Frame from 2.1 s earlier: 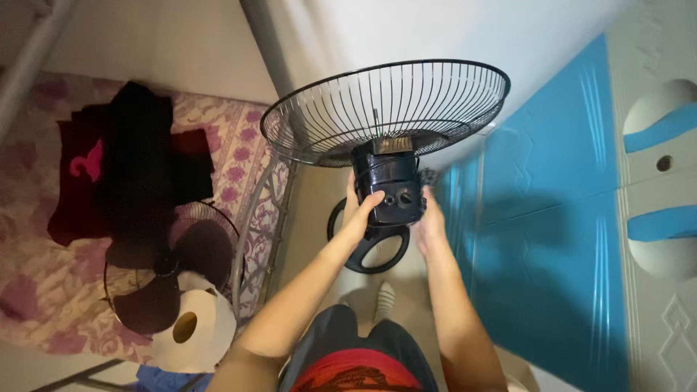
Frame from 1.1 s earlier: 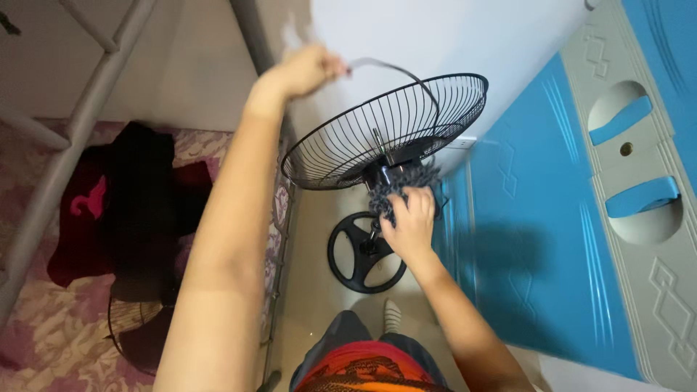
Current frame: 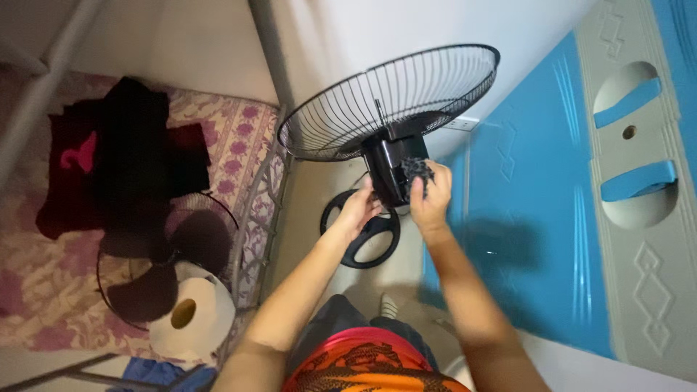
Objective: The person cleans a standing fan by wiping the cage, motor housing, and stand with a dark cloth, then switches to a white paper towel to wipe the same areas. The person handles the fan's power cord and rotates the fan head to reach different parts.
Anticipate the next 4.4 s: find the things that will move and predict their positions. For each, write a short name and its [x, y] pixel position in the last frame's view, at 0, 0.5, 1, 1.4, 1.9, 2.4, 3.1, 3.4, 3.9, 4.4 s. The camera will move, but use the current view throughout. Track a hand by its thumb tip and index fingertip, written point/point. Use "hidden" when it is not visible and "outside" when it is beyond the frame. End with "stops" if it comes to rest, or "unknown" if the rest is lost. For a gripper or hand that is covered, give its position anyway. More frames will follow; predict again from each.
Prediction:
black standing fan: [392, 158] [390, 161] [390, 166] [381, 162] [382, 150] [396, 148] [395, 164] [425, 148] [453, 72] [428, 96]
dark shaggy cloth: [417, 172] [434, 175] [389, 219] [409, 194] [388, 187] [371, 206] [383, 190] [386, 186] [411, 130] [406, 145]
left hand: [367, 179]/[381, 186] [368, 186]/[377, 191] [368, 191]/[360, 191] [354, 193]/[372, 198] [359, 185]/[372, 191] [373, 200]/[381, 200] [355, 225]/[357, 223] [355, 221]/[354, 219] [396, 216]/[376, 196] [390, 224]/[383, 224]
right hand: [417, 173]/[420, 163] [442, 169]/[431, 159] [397, 197]/[376, 193] [419, 199]/[420, 177] [395, 207]/[385, 193] [390, 218]/[381, 205] [373, 186]/[378, 176] [382, 172]/[389, 165] [408, 102]/[417, 100] [389, 132]/[400, 120]

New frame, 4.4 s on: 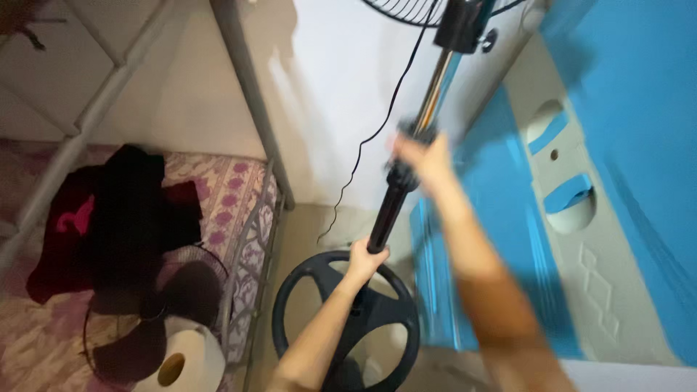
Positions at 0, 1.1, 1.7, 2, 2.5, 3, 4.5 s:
black standing fan: [419, 131] [390, 187] [411, 189] [405, 189] [405, 193] [411, 190] [410, 92]
dark shaggy cloth: [408, 152] [382, 244] [404, 202] [384, 239] [380, 249] [461, 113] [412, 166]
left hand: [387, 249]/[380, 249] [392, 267]/[386, 260] [388, 179]/[368, 138] [435, 127]/[419, 147] [433, 138]/[419, 156] [435, 140]/[426, 158] [423, 189]/[418, 196]
right hand: [394, 140]/[403, 131] [367, 251]/[368, 238] [388, 199]/[393, 193] [374, 242]/[377, 239] [361, 250]/[367, 247] [445, 111]/[442, 106] [392, 147]/[394, 154]

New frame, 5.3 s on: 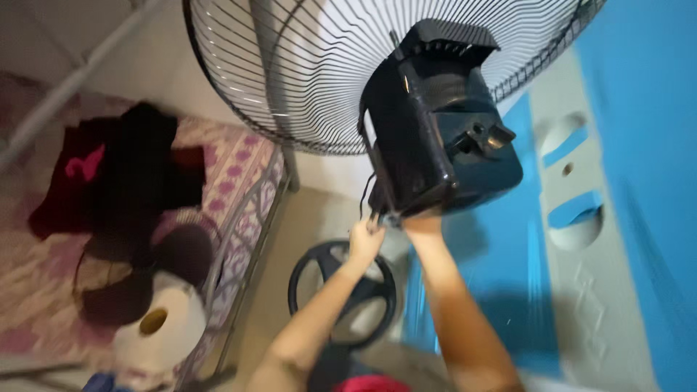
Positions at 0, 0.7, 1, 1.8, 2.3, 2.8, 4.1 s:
black standing fan: [430, 136] [369, 230] [359, 222] [332, 189] [330, 197] [358, 201] [380, 190]
dark shaggy cloth: [392, 221] hidden hidden hidden [437, 266] [524, 210] [505, 202]
black power cord: [365, 194] hidden hidden hidden [415, 221] [470, 157] [474, 166]
left hand: [383, 226]/[375, 230] [349, 228]/[346, 217] [346, 225]/[344, 220] [340, 239]/[341, 237] [350, 229]/[349, 225] [368, 212]/[362, 207] [335, 284]/[335, 277]
right hand: [396, 191]/[406, 170] [368, 233]/[367, 225] [375, 229]/[372, 223] [364, 238]/[360, 240] [437, 240]/[433, 245] [519, 176]/[496, 167] [517, 170]/[511, 166]

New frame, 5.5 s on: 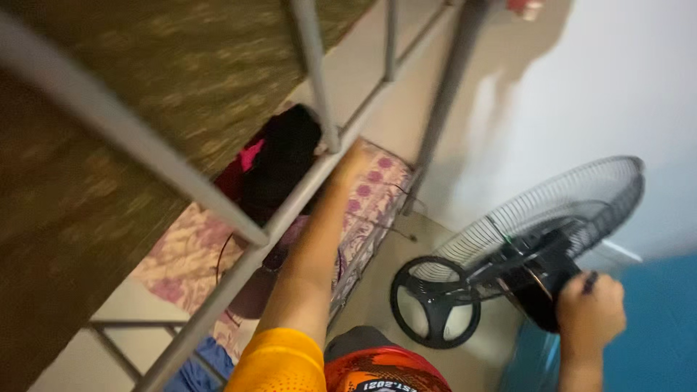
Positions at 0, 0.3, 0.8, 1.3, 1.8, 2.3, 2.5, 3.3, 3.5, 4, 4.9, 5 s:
black standing fan: [534, 272] [507, 268] [456, 243] [467, 246] [496, 236] [542, 247] [535, 241] [508, 236] [500, 236] [508, 234] [527, 252] [530, 259]
dark shaggy cloth: [588, 283] [546, 266] [498, 284] [482, 297] [530, 283] [620, 302] [649, 308] [648, 242] [690, 262] [545, 280] [555, 280] [552, 280]
black power cord: [387, 191] [376, 213] [379, 184] stops
left hand: [370, 150]/[368, 144] [397, 245]/[404, 241] [474, 273]/[452, 264] [501, 291]/[487, 279] [436, 311]/[422, 269] outside/[582, 365] [559, 390]/[586, 388] [445, 214]/[448, 208] [438, 217]/[442, 213] [442, 217]/[444, 213] [493, 275]/[497, 268] [494, 277]/[499, 268]
right hand: [584, 279]/[584, 290] [543, 265]/[547, 269] [495, 249]/[486, 249] [500, 269]/[477, 260] [559, 250]/[530, 239] [594, 299]/[618, 285] [636, 292]/[648, 300] [635, 237]/[660, 249] [660, 265]/outside [549, 288]/[547, 273] [556, 296]/[571, 283] [554, 294]/[569, 280]

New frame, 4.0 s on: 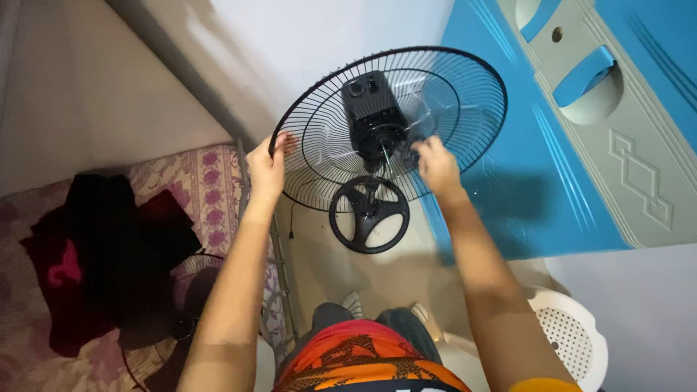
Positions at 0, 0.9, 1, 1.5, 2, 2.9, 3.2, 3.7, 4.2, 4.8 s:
black standing fan: [376, 122] [399, 131] [401, 138] [396, 137] [408, 121] [403, 108] [401, 104] [405, 108] [415, 118] [405, 119]
dark shaggy cloth: [415, 150] [417, 146] [416, 147] [397, 148] [433, 192] [382, 197] [381, 185] [389, 176] [352, 141] [436, 196]
left hand: [283, 140]/[287, 135] [354, 171]/[355, 163] [352, 173]/[352, 162] [314, 132]/[310, 118] [311, 142]/[316, 120] [304, 139]/[310, 116] [304, 144]/[312, 119] [310, 144]/[318, 123] [316, 143]/[325, 122] [309, 129]/[296, 106]
right hand: [421, 156]/[412, 143] [426, 160]/[428, 142] [425, 159]/[427, 140] [402, 154]/[409, 145] [438, 204]/[444, 191] [384, 193]/[394, 187] [379, 183]/[387, 175] [380, 177]/[395, 172] [355, 147]/[367, 128] [430, 202]/[440, 188]

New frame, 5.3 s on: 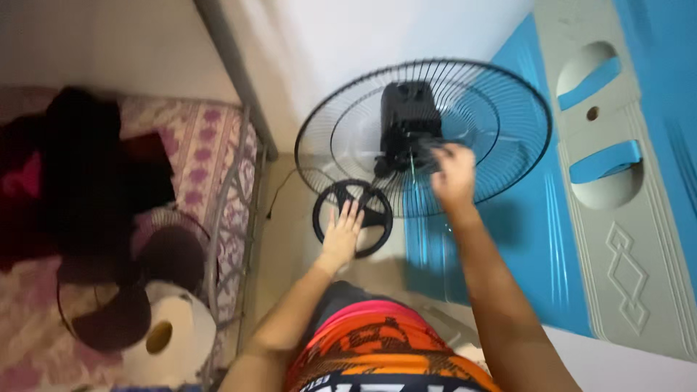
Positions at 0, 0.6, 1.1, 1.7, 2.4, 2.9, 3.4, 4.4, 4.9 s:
black standing fan: [408, 128] [412, 126] [415, 133] [405, 178] [375, 162] stops
dark shaggy cloth: [429, 154] [410, 188] [375, 197] [393, 264] outside [495, 387] [495, 387] hidden hidden
white paper towel roll: [169, 339] [169, 339] [169, 339] [169, 339] [169, 339] [169, 339] [169, 339] [289, 330] [314, 327]
left hand: [353, 236]/[360, 211] [364, 239]/[370, 212] [358, 248]/[369, 219] [345, 288]/[362, 263] outside [424, 381]/[432, 360] [254, 314]/[233, 299] [292, 391]/[280, 346] [239, 320]/[292, 295]
right hand: [439, 169]/[436, 149] [407, 191]/[412, 185] [382, 206]/[383, 195] [396, 273]/[405, 266] outside [475, 389]/[456, 367] [312, 303]/[301, 298] [297, 268]/[290, 278] [353, 362]/[347, 354]

